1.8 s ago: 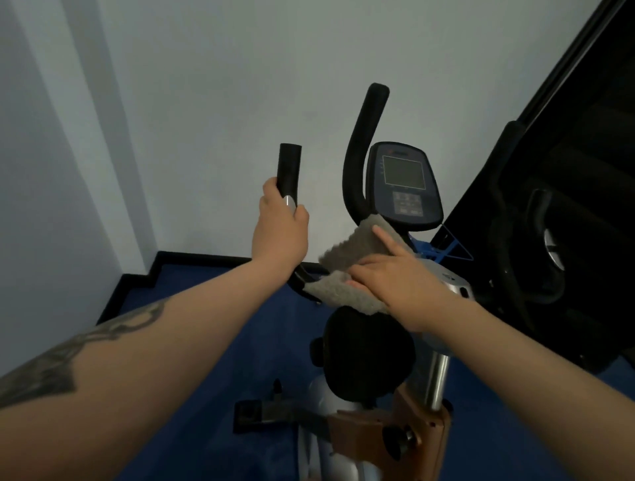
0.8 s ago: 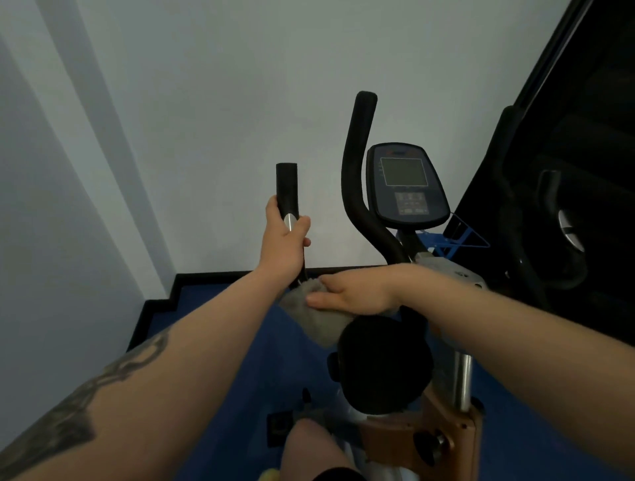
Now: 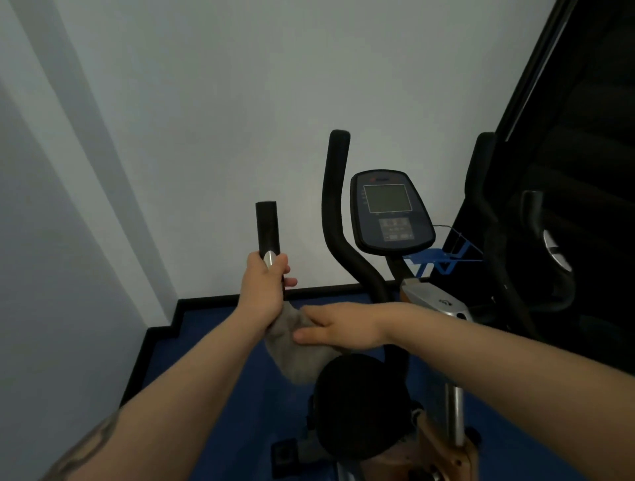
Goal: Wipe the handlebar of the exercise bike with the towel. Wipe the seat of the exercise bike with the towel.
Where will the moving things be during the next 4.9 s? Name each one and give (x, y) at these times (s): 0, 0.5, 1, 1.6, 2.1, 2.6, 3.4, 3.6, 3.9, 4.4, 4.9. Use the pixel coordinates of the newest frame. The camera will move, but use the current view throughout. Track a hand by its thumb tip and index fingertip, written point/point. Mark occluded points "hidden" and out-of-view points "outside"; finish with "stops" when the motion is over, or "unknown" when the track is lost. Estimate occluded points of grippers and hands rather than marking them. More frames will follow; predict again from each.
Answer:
gray towel: (296, 345) (300, 347) (352, 275) (336, 229) (342, 255) (364, 262) (387, 278) (408, 324) outside outside hidden
left hand: (278, 252)/(277, 254) (279, 251)/(275, 256) (278, 251)/(275, 258) (276, 250)/(273, 258) (278, 253)/(274, 256) (282, 264)/(269, 258) (287, 273)/(269, 259) (273, 338)/(263, 299) outside/(236, 442) outside unknown
right hand: (290, 333)/(296, 335) (292, 348)/(300, 341) (364, 218)/(352, 249) (335, 229)/(340, 212) (346, 228)/(350, 251) (360, 279)/(362, 270) (383, 291)/(371, 285) (413, 348)/(398, 336) (409, 471)/outside outside unknown

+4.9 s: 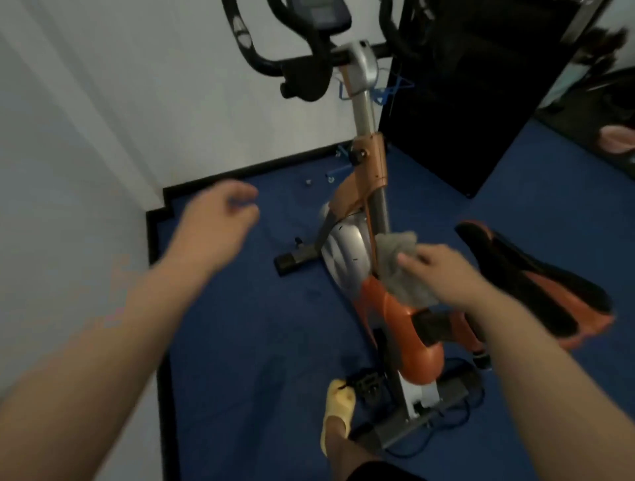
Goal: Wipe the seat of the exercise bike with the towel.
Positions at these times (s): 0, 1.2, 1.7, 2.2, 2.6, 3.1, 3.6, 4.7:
gray towel: (402, 270) outside outside outside outside (625, 130) (516, 82) (442, 32)
left hand: (251, 205)/(255, 188) (586, 474)/(600, 462) outside outside outside (559, 160)/(556, 153) (474, 95)/(475, 87) (427, 39)/(423, 33)
right hand: (394, 254)/(403, 272) outside outside outside outside (620, 111)/(612, 123) (512, 58)/(506, 72) (440, 29)/(436, 31)

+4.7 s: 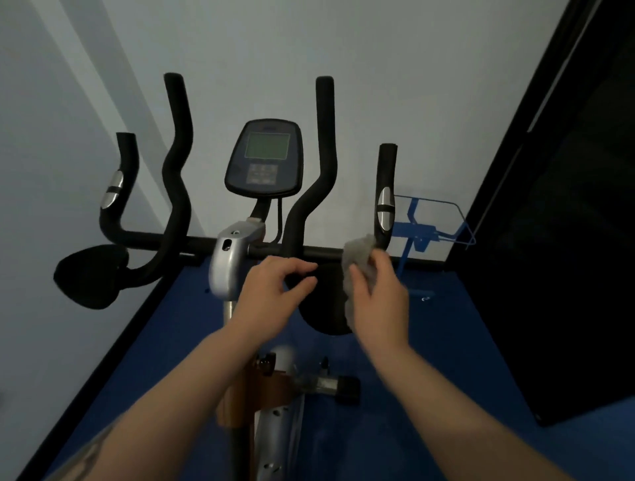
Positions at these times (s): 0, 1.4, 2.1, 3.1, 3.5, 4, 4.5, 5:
gray towel: (355, 270) (329, 278) (358, 322) (315, 306) (308, 321) (333, 317) (338, 295) (343, 307)
left hand: (312, 277)/(317, 262) (252, 241)/(255, 234) (247, 239)/(254, 236) (245, 242)/(249, 242) (245, 242)/(251, 243) (323, 259)/(338, 260) (316, 257)/(334, 259) (320, 244)/(334, 261)
right hand: (351, 266)/(346, 265) (340, 298)/(338, 274) (362, 242)/(364, 244) (296, 247)/(301, 245) (305, 264)/(308, 264) (360, 286)/(364, 263) (351, 279)/(350, 264) (356, 273)/(356, 261)

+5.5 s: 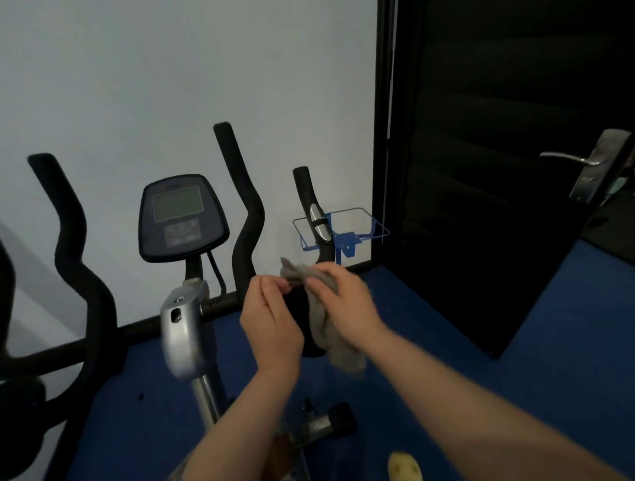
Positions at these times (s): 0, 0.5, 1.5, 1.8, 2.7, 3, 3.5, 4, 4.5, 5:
gray towel: (327, 319) (321, 312) (317, 292) (332, 295) (292, 299) (305, 301) (319, 294) (293, 272) (306, 267) (225, 286)
left hand: (266, 282)/(289, 290) (250, 286)/(275, 291) (244, 295)/(267, 295) (246, 292)/(269, 293) (257, 286)/(255, 259) (264, 289)/(255, 259) (255, 295)/(259, 274) (260, 292)/(263, 272) (267, 291)/(266, 272) (178, 292)/(194, 288)
right hand: (310, 278)/(305, 275) (320, 277)/(313, 278) (327, 290)/(325, 270) (330, 309)/(353, 286) (296, 292)/(284, 277) (294, 327)/(279, 307) (277, 303)/(269, 301) (305, 261)/(308, 258) (320, 259)/(309, 266) (231, 286)/(213, 271)

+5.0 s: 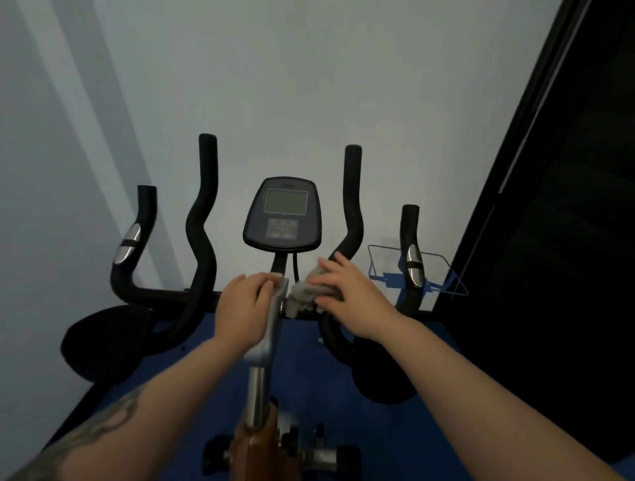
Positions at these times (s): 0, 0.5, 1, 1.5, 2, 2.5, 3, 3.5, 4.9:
gray towel: (310, 294) (297, 300) (312, 324) (292, 328) (295, 324) (307, 335) (307, 330) (308, 326) (302, 333)
left hand: (268, 283)/(280, 284) (243, 288)/(260, 283) (245, 290)/(261, 287) (245, 291)/(262, 287) (243, 291)/(262, 287) (243, 297)/(261, 290) stops
right hand: (315, 296)/(303, 276) (290, 301)/(294, 310) (298, 297)/(287, 286) (286, 320)/(294, 282) (282, 306)/(287, 286) (282, 310)/(268, 280) (275, 309)/(294, 302) (301, 308)/(312, 301) (297, 326)/(295, 291)

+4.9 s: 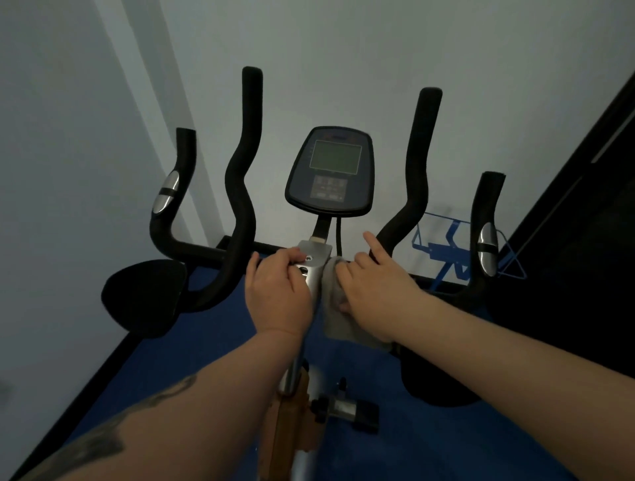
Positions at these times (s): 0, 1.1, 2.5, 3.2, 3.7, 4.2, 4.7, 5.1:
gray towel: (343, 309) (344, 310) (375, 268) (371, 265) (427, 295) (430, 295) (407, 294) (412, 294)
right hand: (339, 301)/(339, 262) (329, 290)/(325, 273) (361, 260)/(391, 256) (355, 248)/(390, 252) (424, 300)/(418, 295) (423, 307)/(416, 292) (397, 308)/(389, 293) (400, 308)/(397, 302)

